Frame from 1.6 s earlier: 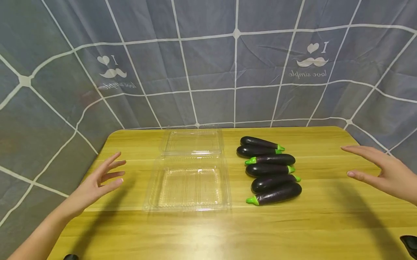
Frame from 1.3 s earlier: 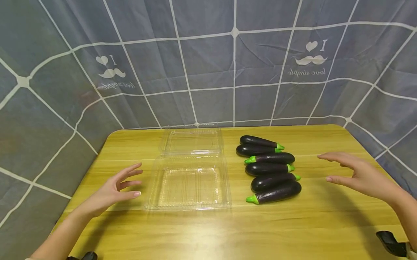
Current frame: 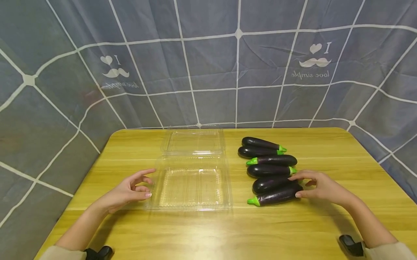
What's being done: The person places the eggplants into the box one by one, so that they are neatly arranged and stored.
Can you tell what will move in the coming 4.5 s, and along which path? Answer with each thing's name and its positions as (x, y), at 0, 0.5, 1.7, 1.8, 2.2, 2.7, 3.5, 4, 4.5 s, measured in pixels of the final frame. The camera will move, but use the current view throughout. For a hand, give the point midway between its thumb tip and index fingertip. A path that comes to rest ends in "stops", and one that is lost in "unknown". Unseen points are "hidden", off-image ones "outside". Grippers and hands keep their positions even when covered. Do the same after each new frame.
dark purple eggplant: (278, 195) (278, 195) (278, 196) (278, 195) (278, 195) (276, 188) (262, 175) (248, 169) (234, 165)
right hand: (290, 188) (290, 190) (292, 194) (293, 194) (293, 193) (292, 186) (278, 174) (266, 168) (249, 163)

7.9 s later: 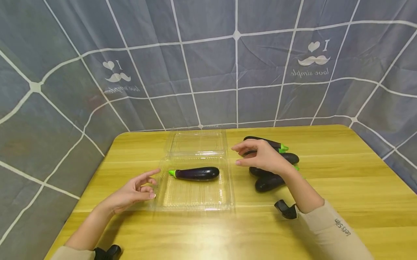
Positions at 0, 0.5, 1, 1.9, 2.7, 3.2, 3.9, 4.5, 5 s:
dark purple eggplant: (275, 181) (275, 181) (275, 181) (275, 181) (275, 183) (273, 184) (270, 184) (267, 179) (261, 174)
right hand: (232, 157) (271, 164) (288, 175) (289, 178) (288, 181) (286, 184) (283, 183) (281, 179) (276, 175)

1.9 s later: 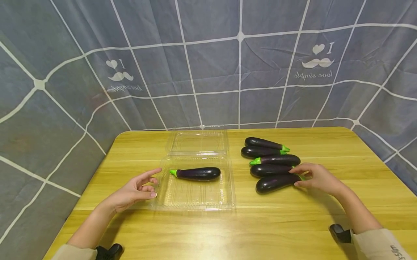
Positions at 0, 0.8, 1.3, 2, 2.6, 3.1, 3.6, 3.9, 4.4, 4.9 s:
dark purple eggplant: (278, 182) (277, 184) (275, 185) (272, 185) (269, 180) (263, 175) (251, 171) (239, 170) (216, 175) (199, 180)
right hand: (291, 180) (290, 183) (288, 185) (285, 185) (283, 181) (278, 176) (265, 172) (252, 171) (230, 174) (214, 178)

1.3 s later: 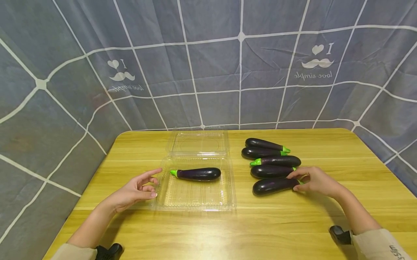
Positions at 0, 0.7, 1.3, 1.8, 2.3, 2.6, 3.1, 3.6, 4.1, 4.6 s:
dark purple eggplant: (276, 185) (273, 184) (270, 179) (264, 174) (252, 171) (239, 170) (216, 174) (200, 179) (191, 182) (191, 182)
right hand: (289, 185) (286, 185) (284, 181) (278, 176) (266, 172) (253, 170) (230, 174) (214, 178) (203, 180) (201, 182)

